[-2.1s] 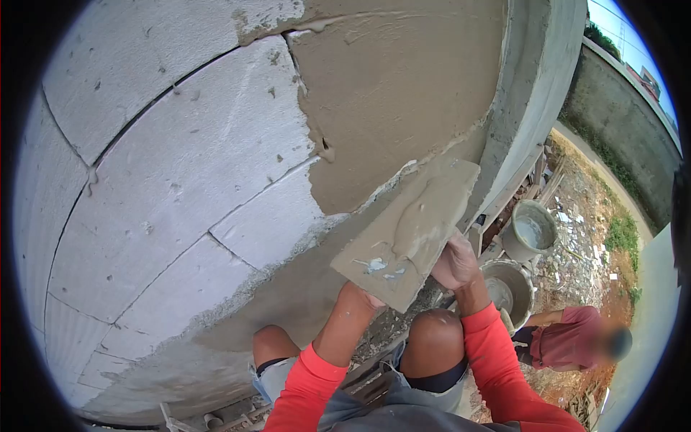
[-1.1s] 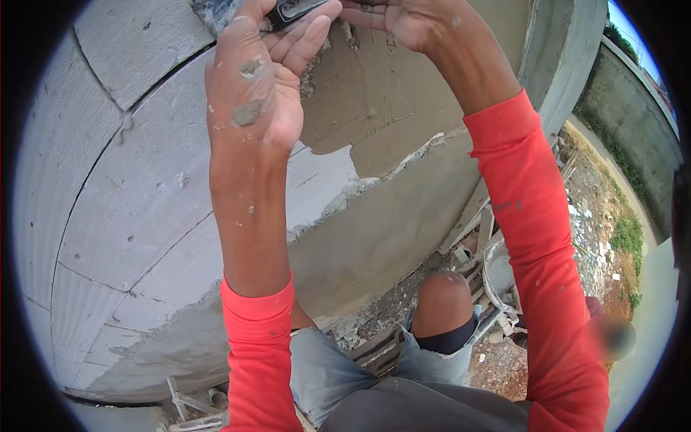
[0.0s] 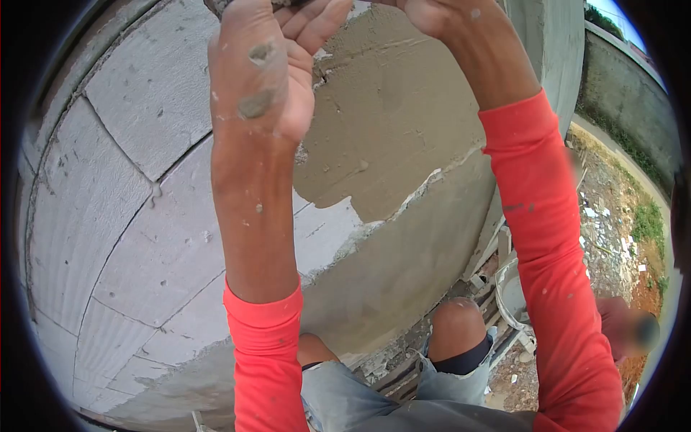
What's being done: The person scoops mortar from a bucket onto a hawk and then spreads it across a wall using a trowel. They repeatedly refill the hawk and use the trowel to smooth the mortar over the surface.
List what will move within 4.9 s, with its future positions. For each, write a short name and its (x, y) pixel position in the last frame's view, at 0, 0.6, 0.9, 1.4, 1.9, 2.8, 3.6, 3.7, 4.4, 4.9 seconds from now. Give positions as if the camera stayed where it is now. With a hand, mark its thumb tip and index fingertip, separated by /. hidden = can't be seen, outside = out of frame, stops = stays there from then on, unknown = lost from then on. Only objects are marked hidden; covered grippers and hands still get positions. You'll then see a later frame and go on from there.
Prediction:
rectangular plastering trowel with black handle: (386, 202) (412, 255) (425, 266) (415, 272) (432, 261) (499, 246) (468, 238) (460, 239) (372, 203) (278, 80)
pointed scooping trowel with wooden handle: (527, 306) (527, 306) (527, 306) (527, 303) (528, 293) (540, 225) (561, 235) (549, 273) (534, 309) (534, 309)

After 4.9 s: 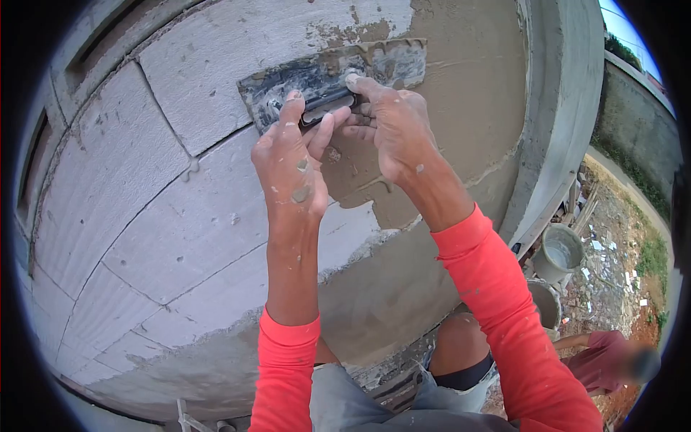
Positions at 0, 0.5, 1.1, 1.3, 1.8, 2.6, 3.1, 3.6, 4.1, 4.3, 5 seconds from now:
rectangular plastering trowel with black handle: (330, 82) (379, 124) outside (412, 15) (325, 6) (357, 18) (392, 33) (437, 71) (353, 71) (411, 60) (409, 61)
left hand: (296, 96)/(309, 103) (356, 145)/(364, 147) (363, 11)/(373, 26) (417, 97)/(417, 105) (371, 239)/(375, 238) (347, 288)/(352, 286) (345, 300)/(348, 299) (353, 306)/(357, 305) (357, 324)/(360, 322) (363, 332)/(368, 326) (362, 342)/(365, 340)
right hand: (357, 77)/(350, 89) (408, 126)/(395, 133) outside/(407, 3) outside outside (402, 11)/outside (432, 32)/(423, 23) (462, 83)/(460, 73) (390, 71)/(394, 68) (414, 70)/(414, 66) (412, 60)/(422, 59)

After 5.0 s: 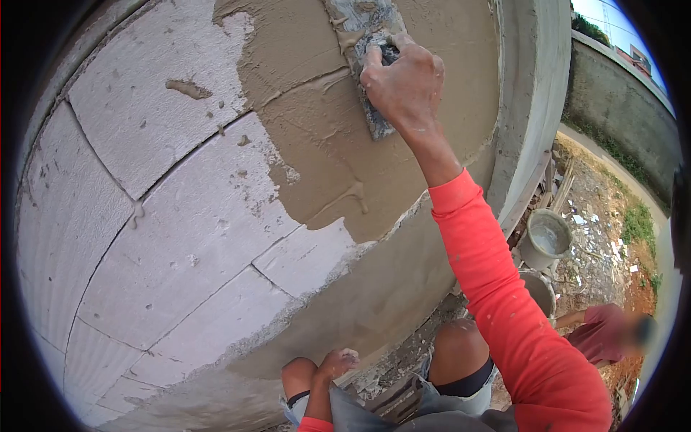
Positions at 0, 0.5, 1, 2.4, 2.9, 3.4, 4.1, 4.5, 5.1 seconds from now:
rectangular plastering trowel with black handle: (371, 54) (463, 27) (460, 34) (473, 18) (464, 64) (302, 229) (381, 215) (439, 96) (475, 231)
left hand: (354, 358)/(356, 355) (216, 328)/(229, 329) (67, 222)/(44, 203) (69, 223)/(47, 202) (72, 225)/(51, 208) (74, 222)/(53, 207) (74, 226)/(53, 210) (73, 223)/(52, 205) (222, 284)/(207, 268)
right hand: (375, 52)/(386, 50) (462, 7)/(468, 15) (460, 30)/(466, 32) (467, 3)/(480, 12) (467, 54)/(468, 58) (331, 229)/(332, 213) (399, 225)/(391, 215) (446, 79)/(451, 76) (480, 244)/(485, 241)

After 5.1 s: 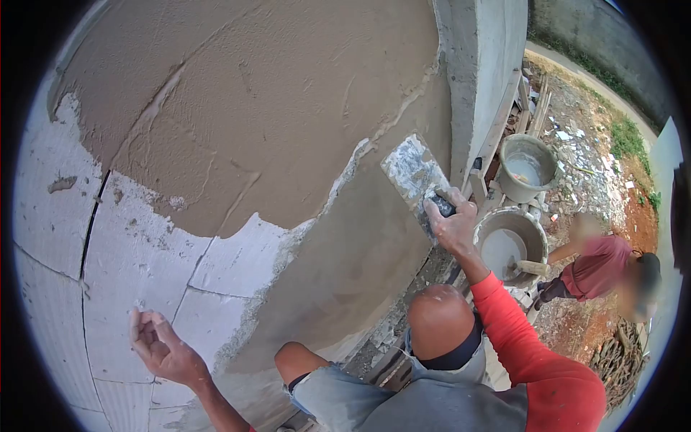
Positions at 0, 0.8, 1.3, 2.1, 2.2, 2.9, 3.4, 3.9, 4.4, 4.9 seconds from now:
rectangular plastering trowel with black handle: (422, 186) (391, 261) (391, 290) (443, 247) (450, 240) (462, 240) (458, 243) (428, 243) (359, 264) (281, 306)
pointed scooping trowel with wooden handle: (520, 266) (520, 266) (514, 266) (516, 256) (520, 250) (485, 240) (469, 227) (501, 266) (502, 275) (502, 285)
left hand: (158, 323)/(142, 314) (383, 282)/(372, 270) (376, 293)/(376, 292) (427, 256)/(438, 257) (434, 253)/(445, 252) (444, 273)/(457, 269) (439, 272)/(452, 268) (422, 251)/(433, 242) (327, 277)/(341, 260) (269, 330)/(291, 310)
right hand: (432, 200)/(438, 195) (459, 239)/(469, 247) (522, 267)/(527, 259) (527, 274)/(535, 274) (529, 275)/(537, 276) (505, 257)/(497, 263) (482, 238)/(474, 244) (514, 273)/(523, 279) (416, 262)/(408, 255) (286, 306)/(280, 299)

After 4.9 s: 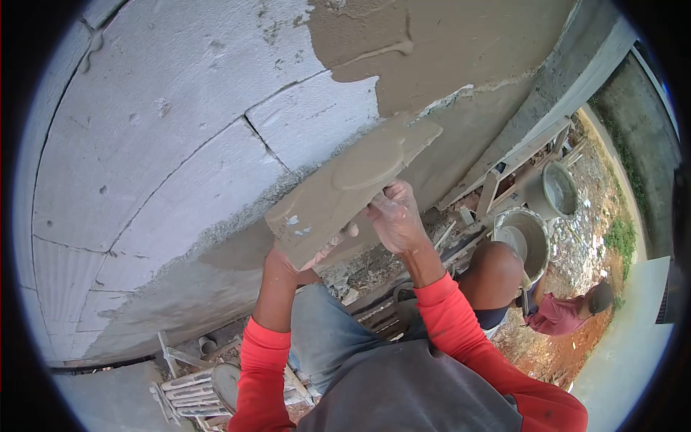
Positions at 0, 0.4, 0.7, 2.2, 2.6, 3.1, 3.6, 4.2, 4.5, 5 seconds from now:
rectangular plastering trowel with black handle: (352, 190) (323, 141) (254, 18) (180, 94) (359, 117) outside (410, 200) (421, 197) (444, 187) (505, 193)
pointed scooping trowel with wooden handle: (523, 276) (523, 276) (523, 276) (523, 276) (523, 276) (523, 276) (523, 276) (516, 254) (520, 253) (573, 215)
left hand: (323, 214)/(346, 202) (283, 188)/(292, 175) (209, 86)/(234, 70) (141, 150)/(167, 111) (320, 144)/(331, 147) outside (383, 225)/(372, 208) (389, 229)/(387, 208) (418, 212)/(414, 194) (487, 210)/(486, 189)
right hand: (371, 189)/(361, 180) (339, 138)/(333, 145) outside/(317, 7) (240, 37)/(247, 62) (380, 107)/(373, 121) outside (535, 250)/(538, 251) (517, 260)/(525, 261) (529, 270)/(532, 276) (585, 253)/(588, 244)

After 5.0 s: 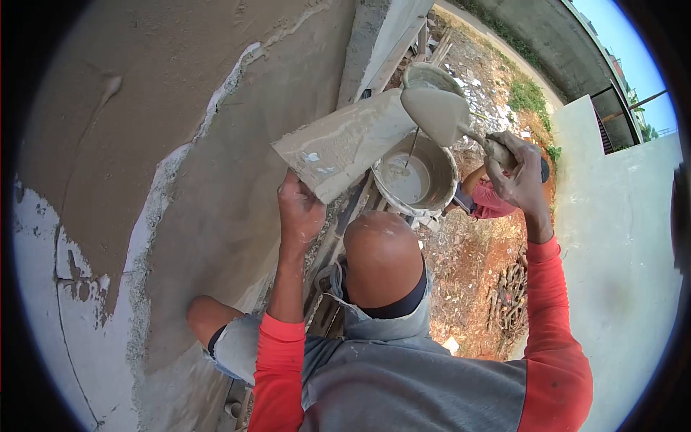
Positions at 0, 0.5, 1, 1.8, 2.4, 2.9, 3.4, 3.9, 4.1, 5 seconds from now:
rectangular plastering trowel with black handle: (345, 144) (322, 123) (313, 94) (157, 286) (90, 324) (71, 349) hidden hidden hidden (55, 231)
pointed scooping trowel with wooden handle: (453, 123) (391, 84) (392, 123) (417, 183) (427, 210) stops
left hand: (332, 178)/(319, 154) (320, 172)/(298, 142) (323, 159)/(294, 126) (176, 360)/(154, 344) (100, 366)/(102, 350) (88, 389)/(86, 366) unknown
right hand: (493, 158)/(493, 145) (442, 130)/(445, 98) (411, 161)/(415, 138) (265, 263)/(263, 246) (91, 322)/(100, 323) (73, 349)/(82, 347) unknown

